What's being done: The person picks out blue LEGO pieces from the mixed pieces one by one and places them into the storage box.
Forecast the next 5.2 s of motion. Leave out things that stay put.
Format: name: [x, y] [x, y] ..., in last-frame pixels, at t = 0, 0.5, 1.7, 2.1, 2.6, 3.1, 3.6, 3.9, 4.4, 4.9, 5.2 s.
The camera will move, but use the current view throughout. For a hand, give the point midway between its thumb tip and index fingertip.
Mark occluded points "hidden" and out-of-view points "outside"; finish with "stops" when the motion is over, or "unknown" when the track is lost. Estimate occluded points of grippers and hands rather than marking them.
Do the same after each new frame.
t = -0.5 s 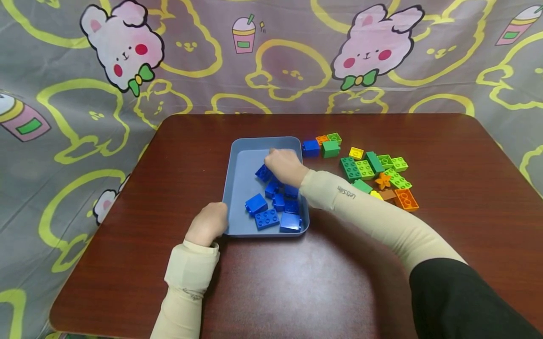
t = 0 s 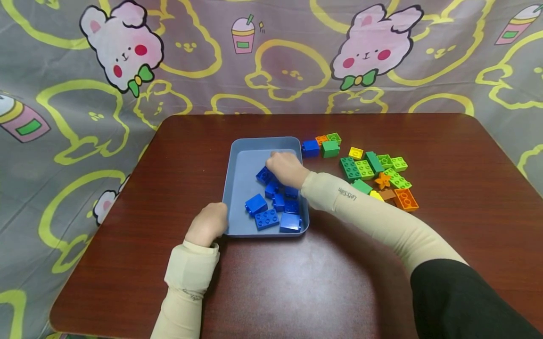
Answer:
small blue square LEGO brick: [311, 148] [311, 148] [311, 148] [311, 148] [311, 148] [305, 150] [306, 151] [307, 152] [308, 151] [307, 141] [298, 138]
right hand: [270, 169] [271, 170] [300, 150] [310, 148] [306, 149] [304, 150] [306, 149] [308, 147] [312, 148] [309, 139] [300, 136]

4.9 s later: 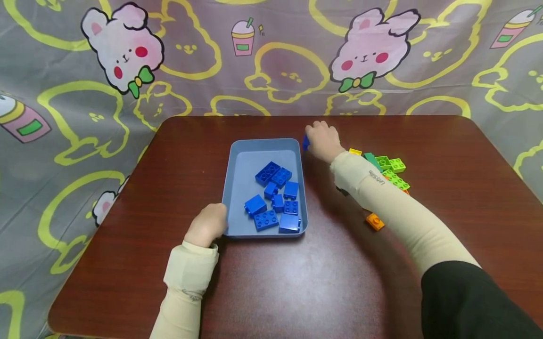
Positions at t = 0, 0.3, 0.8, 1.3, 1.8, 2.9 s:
small blue square LEGO brick: [306, 142] [298, 139] [285, 142] [282, 150] [282, 156] hidden
right hand: [308, 140] [300, 137] [287, 141] [283, 148] [281, 153] unknown

